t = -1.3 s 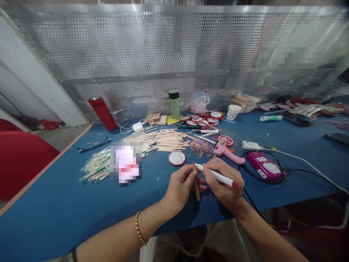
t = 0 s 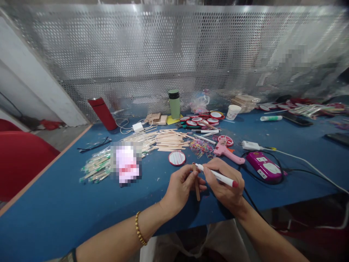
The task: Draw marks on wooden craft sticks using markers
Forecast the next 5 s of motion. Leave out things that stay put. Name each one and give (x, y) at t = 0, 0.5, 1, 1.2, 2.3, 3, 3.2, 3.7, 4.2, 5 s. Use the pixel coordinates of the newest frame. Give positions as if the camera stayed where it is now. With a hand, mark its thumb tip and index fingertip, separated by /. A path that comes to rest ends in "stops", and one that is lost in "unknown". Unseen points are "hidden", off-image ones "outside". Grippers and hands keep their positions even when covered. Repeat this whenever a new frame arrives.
wooden craft stick: (196, 182) (197, 182) (197, 182) (197, 182) (197, 182) (197, 179) (197, 177) (195, 172) (193, 166) (193, 168)
white marker with red end: (216, 175) (218, 174) (217, 174) (217, 174) (216, 175) (221, 168) (220, 166) (224, 148) (217, 153) (209, 157)
left hand: (203, 170)/(200, 174) (203, 170)/(201, 173) (203, 170)/(201, 173) (203, 170)/(201, 173) (203, 170)/(201, 173) (202, 165)/(200, 168) (204, 163)/(201, 164) (200, 166)/(199, 166) (196, 159)/(195, 157) (201, 158)/(197, 158)
right hand: (206, 166)/(205, 174) (207, 167)/(205, 173) (207, 166)/(204, 173) (207, 166)/(204, 173) (206, 166)/(204, 174) (211, 160)/(205, 156) (211, 157)/(204, 154) (208, 141)/(205, 143) (203, 145)/(203, 152) (195, 150)/(197, 156)

